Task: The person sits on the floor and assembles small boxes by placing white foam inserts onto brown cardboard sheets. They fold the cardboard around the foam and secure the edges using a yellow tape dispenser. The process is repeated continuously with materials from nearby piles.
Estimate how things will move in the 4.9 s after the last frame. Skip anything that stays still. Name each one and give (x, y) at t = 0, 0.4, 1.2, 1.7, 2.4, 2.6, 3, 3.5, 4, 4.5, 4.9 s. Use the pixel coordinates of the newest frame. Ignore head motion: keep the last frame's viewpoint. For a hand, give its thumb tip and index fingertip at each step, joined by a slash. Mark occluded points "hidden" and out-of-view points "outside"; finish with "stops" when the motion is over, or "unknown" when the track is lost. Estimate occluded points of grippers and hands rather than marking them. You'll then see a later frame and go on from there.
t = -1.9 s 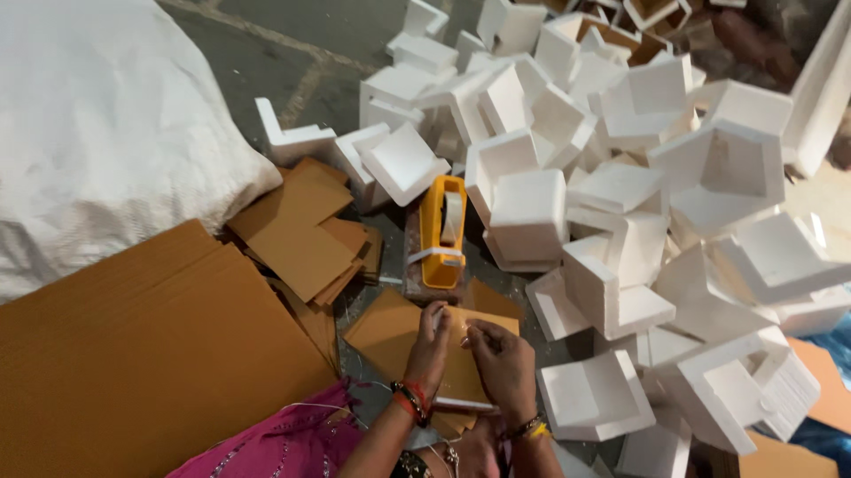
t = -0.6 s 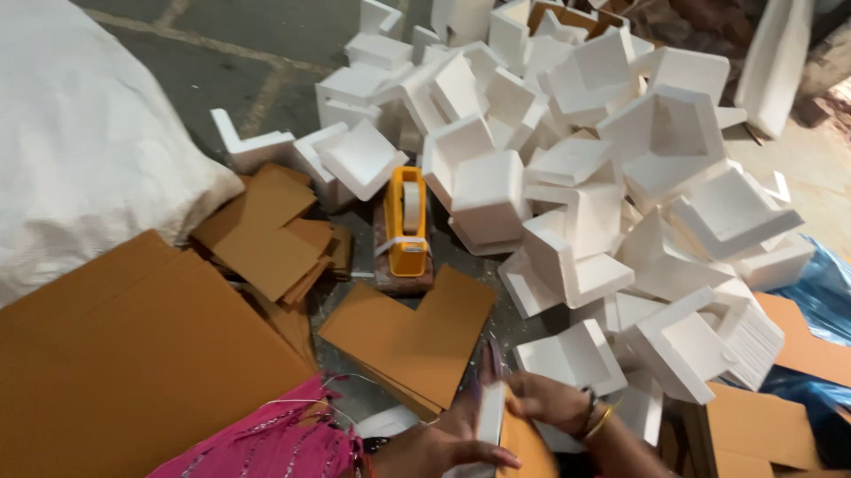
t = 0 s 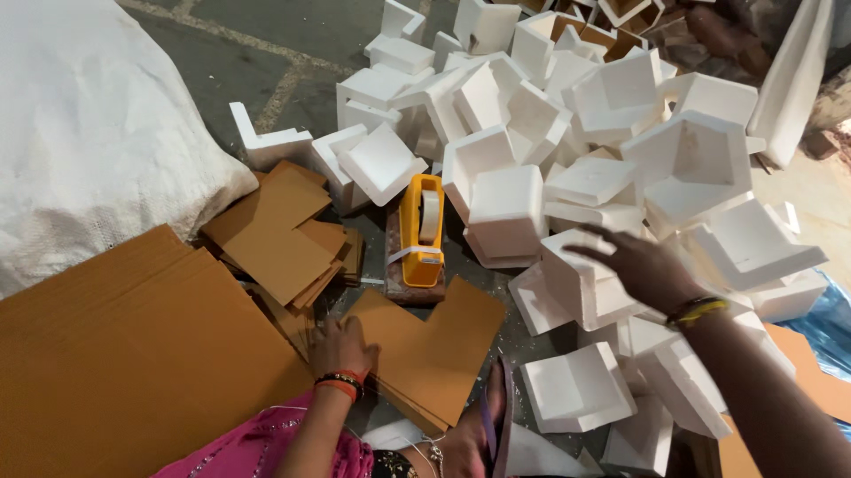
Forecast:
white foam corner insert: (589, 281) (511, 297) (438, 368) (444, 367) (471, 351) (474, 357) (473, 366) (471, 356) (476, 337) (442, 410) (420, 379)
L-shaped brown cardboard sheet: (428, 352) (428, 352) (428, 352) (412, 362) hidden hidden hidden hidden hidden hidden hidden
L-shaped brown cardboard sheet: (277, 236) (277, 236) (277, 236) (277, 236) (277, 236) (277, 236) (277, 236) (277, 236) (270, 220) (420, 342) (450, 347)
left hand: (375, 349)/(353, 328) (389, 367)/(356, 326) (382, 365)/(361, 319) (426, 331)/(400, 310) (447, 352)/(440, 315) (451, 351)/(442, 316) (457, 349)/(441, 321) (447, 352)/(442, 317) (455, 340)/(453, 303) (435, 332)/(439, 317) (397, 328)/(409, 320)
right hand: (626, 259)/(575, 241) (532, 308)/(511, 297) (446, 346)/(444, 299) (451, 346)/(453, 298) (438, 356)/(438, 319) (439, 366)/(440, 329) (427, 382)/(429, 343) (405, 378)/(406, 337) (285, 292)/(287, 242) (509, 379)/(453, 319) (448, 398)/(423, 356)

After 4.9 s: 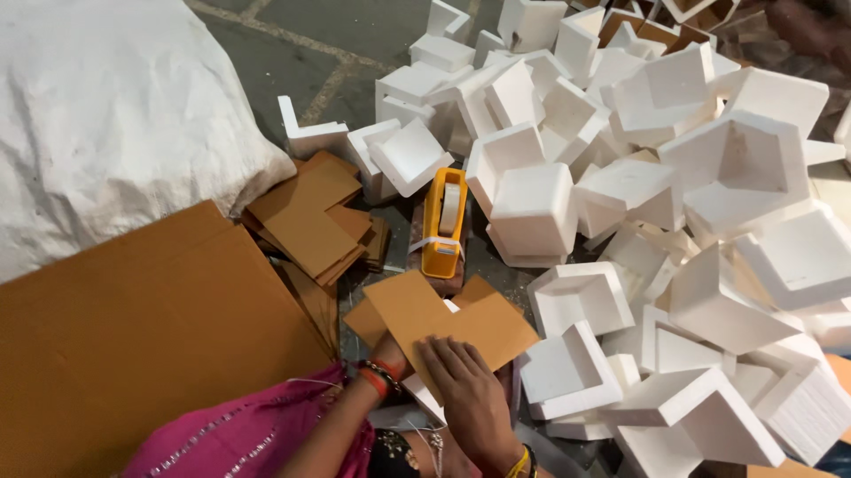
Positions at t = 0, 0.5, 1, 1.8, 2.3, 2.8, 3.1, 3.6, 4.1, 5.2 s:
white foam corner insert: (433, 372) (472, 359) (467, 372) (427, 341) (423, 337) (421, 321) (436, 343) (449, 325) (432, 340) (432, 331)
L-shaped brown cardboard sheet: hidden (474, 352) (488, 361) (429, 352) (423, 348) (420, 331) (435, 352) (437, 310) (434, 350) (433, 343)
L-shaped brown cardboard sheet: (445, 335) (475, 377) (477, 402) (434, 362) (423, 359) (422, 338) (437, 360) (456, 343) (439, 361) (436, 349)
left hand: (413, 321)/(426, 314) (445, 333)/(450, 309) (445, 365)/(436, 323) (429, 314)/(420, 296) (432, 309)/(424, 291) (400, 307)/(419, 278) (411, 331)/(437, 305) (415, 328)/(425, 302) (444, 324)/(446, 299) (433, 315)/(447, 289)
right hand: (449, 387)/(426, 345) (472, 417)/(455, 379) (539, 379)/(538, 364) (474, 268)/(461, 278) (450, 322)/(455, 342) (442, 263)/(434, 266) (454, 306)/(446, 308) (491, 342)/(485, 327) (464, 310)/(461, 293) (452, 270)/(450, 273)

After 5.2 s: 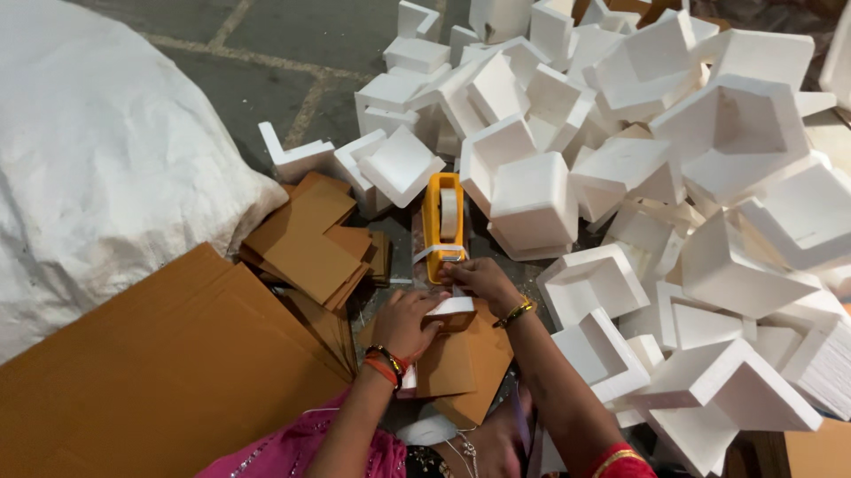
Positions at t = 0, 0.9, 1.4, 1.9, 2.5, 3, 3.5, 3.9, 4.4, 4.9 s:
white foam corner insert: (436, 340) (446, 339) (432, 349) (439, 340) (437, 345) (512, 374) (454, 356) (457, 342) (475, 353) (486, 363)
L-shaped brown cardboard sheet: (439, 352) (447, 346) (435, 359) (442, 353) (440, 356) (519, 363) (457, 354) (457, 344) (477, 355) (490, 371)
L-shaped brown cardboard sheet: (444, 361) (452, 351) (439, 372) (444, 366) (442, 366) (498, 412) hidden hidden hidden hidden
left hand: (435, 323)/(446, 296) (415, 331)/(400, 303) (441, 326)/(441, 305) (444, 318)/(443, 295) (436, 331)/(448, 302) (498, 403)/(510, 387) (430, 328)/(418, 304) (428, 304)/(429, 290) (466, 324)/(447, 300) (486, 350)/(468, 310)
right hand: (448, 273)/(446, 277) (484, 325)/(487, 302) (455, 243)/(458, 257) (456, 327)/(470, 322) (451, 294)/(452, 297) (533, 325)/(509, 311) (467, 266)/(467, 266) (455, 297)/(458, 292) (454, 270)/(471, 284) (482, 281)/(480, 291)

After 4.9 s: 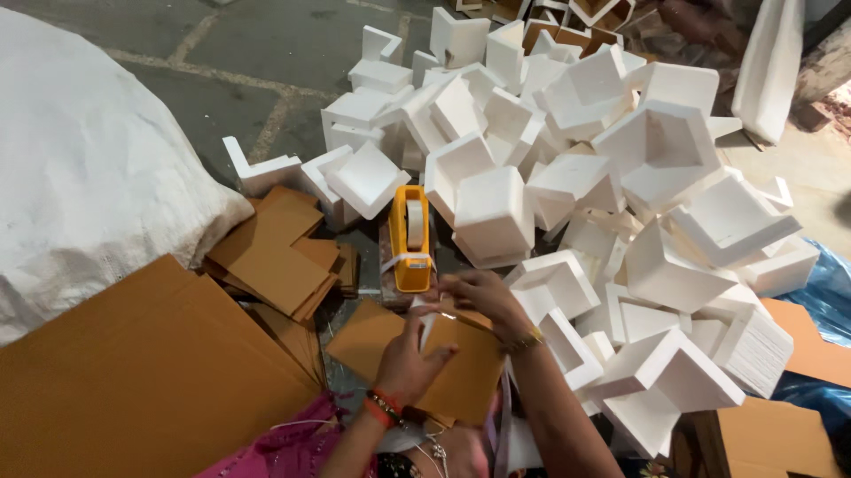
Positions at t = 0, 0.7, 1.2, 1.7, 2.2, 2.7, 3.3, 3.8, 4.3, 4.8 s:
white foam corner insert: (455, 361) (536, 453) hidden hidden hidden hidden hidden hidden hidden hidden
L-shaped brown cardboard sheet: (459, 368) (539, 456) hidden hidden hidden hidden hidden hidden hidden hidden
white foam corner insert: (658, 385) (658, 385) (658, 385) (561, 325) (446, 323) (437, 356) (418, 356) (445, 360) (443, 359) (423, 334)
L-shaped brown cardboard sheet: (399, 352) (399, 352) (399, 352) (399, 352) (399, 352) (393, 347) (399, 354) (414, 356) (420, 358) (427, 328)
L-shaped brown cardboard sheet: (273, 255) (273, 255) (273, 255) (273, 255) (273, 255) (273, 255) (273, 255) (240, 242) (313, 267) (429, 336)
left hand: (454, 346)/(436, 309) (475, 472)/(493, 413) (380, 352)/(369, 337) (373, 351)/(347, 327) (365, 353)/(339, 324) (346, 335)/(329, 308) (417, 350)/(394, 310) (423, 346)/(418, 312) (421, 326)/(424, 313) (394, 322)/(401, 318)
right hand: (449, 282)/(447, 293) (514, 385)/(511, 401) (674, 246)/(664, 223) (627, 325)/(624, 309) (470, 316)/(483, 283) (461, 340)/(463, 310) (437, 339)/(441, 310) (261, 310)/(263, 265) (394, 336)/(371, 266) (434, 394)/(414, 348)

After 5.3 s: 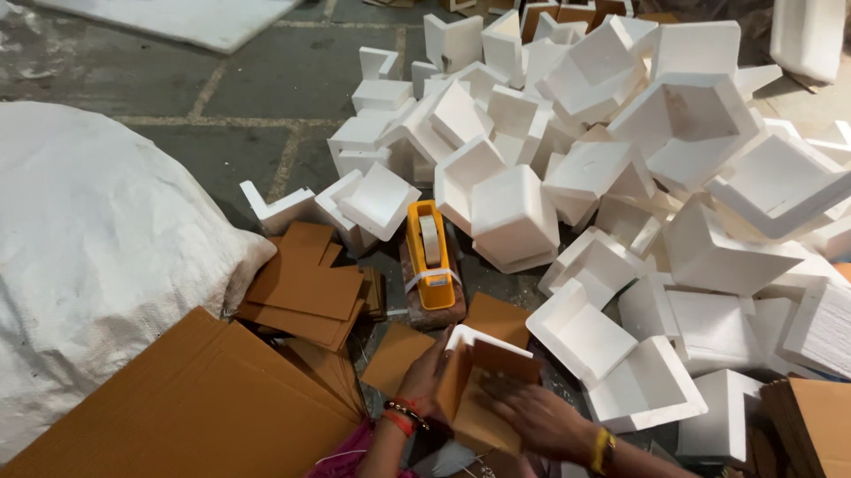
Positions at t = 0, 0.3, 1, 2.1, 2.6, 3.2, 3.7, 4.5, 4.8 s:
white foam corner insert: (485, 369) (480, 378) (452, 372) (422, 358) (426, 359) (463, 389) (422, 332) (420, 372) (428, 365)
L-shaped brown cardboard sheet: (485, 358) (477, 363) (462, 373) (413, 365) (417, 370) (454, 375) (418, 342) (411, 378) (417, 373)
L-shaped brown cardboard sheet: (485, 396) (477, 393) (463, 402) (417, 375) (419, 382) (451, 416) (422, 343) (411, 386) (417, 384)
left hand: (452, 351)/(451, 328) (461, 384)/(438, 344) (419, 379)/(408, 332) (414, 331)/(405, 315) (419, 351)/(412, 322) (437, 396)/(461, 379) (372, 358)/(369, 327) (430, 350)/(432, 326) (430, 346)/(434, 321)
right hand: (504, 433)/(476, 393) (475, 472)/(465, 412) (510, 343)/(498, 352) (437, 277)/(448, 295) (438, 353)/(448, 332) (480, 359)/(472, 359) (482, 337)/(481, 323) (441, 298)/(453, 317) (449, 351)/(463, 358)

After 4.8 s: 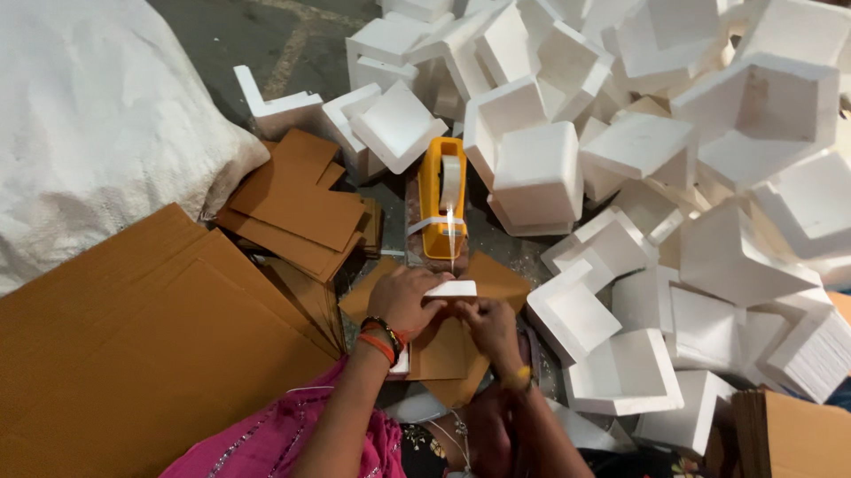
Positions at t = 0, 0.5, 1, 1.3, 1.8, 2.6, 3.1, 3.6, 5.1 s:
white foam corner insert: (436, 321) (436, 320) (462, 358) (435, 309) (429, 324) (432, 319) (450, 339) (521, 365) (466, 311)
L-shaped brown cardboard sheet: (436, 332) (437, 330) (462, 352) (436, 318) (430, 334) (431, 329) (449, 346) (517, 374) (468, 311)
L-shaped brown cardboard sheet: (439, 345) (440, 341) (439, 328) (437, 321) (432, 345) (432, 340) (446, 359) (511, 386) hidden
left hand: (441, 302)/(450, 277) (431, 303)/(446, 274) (467, 403)/(488, 389) (404, 314)/(385, 292) (435, 300)/(435, 278) (436, 295)/(438, 273) (446, 327)/(468, 308) (492, 365)/(476, 328) (467, 285)/(443, 262)
right hand: (455, 310)/(466, 318) (449, 247)/(445, 250) (497, 324)/(483, 311) (475, 316)/(479, 300) (466, 223)/(463, 225) (443, 291)/(442, 266) (466, 299)/(459, 296) (532, 324)/(513, 307) (447, 233)/(457, 241)

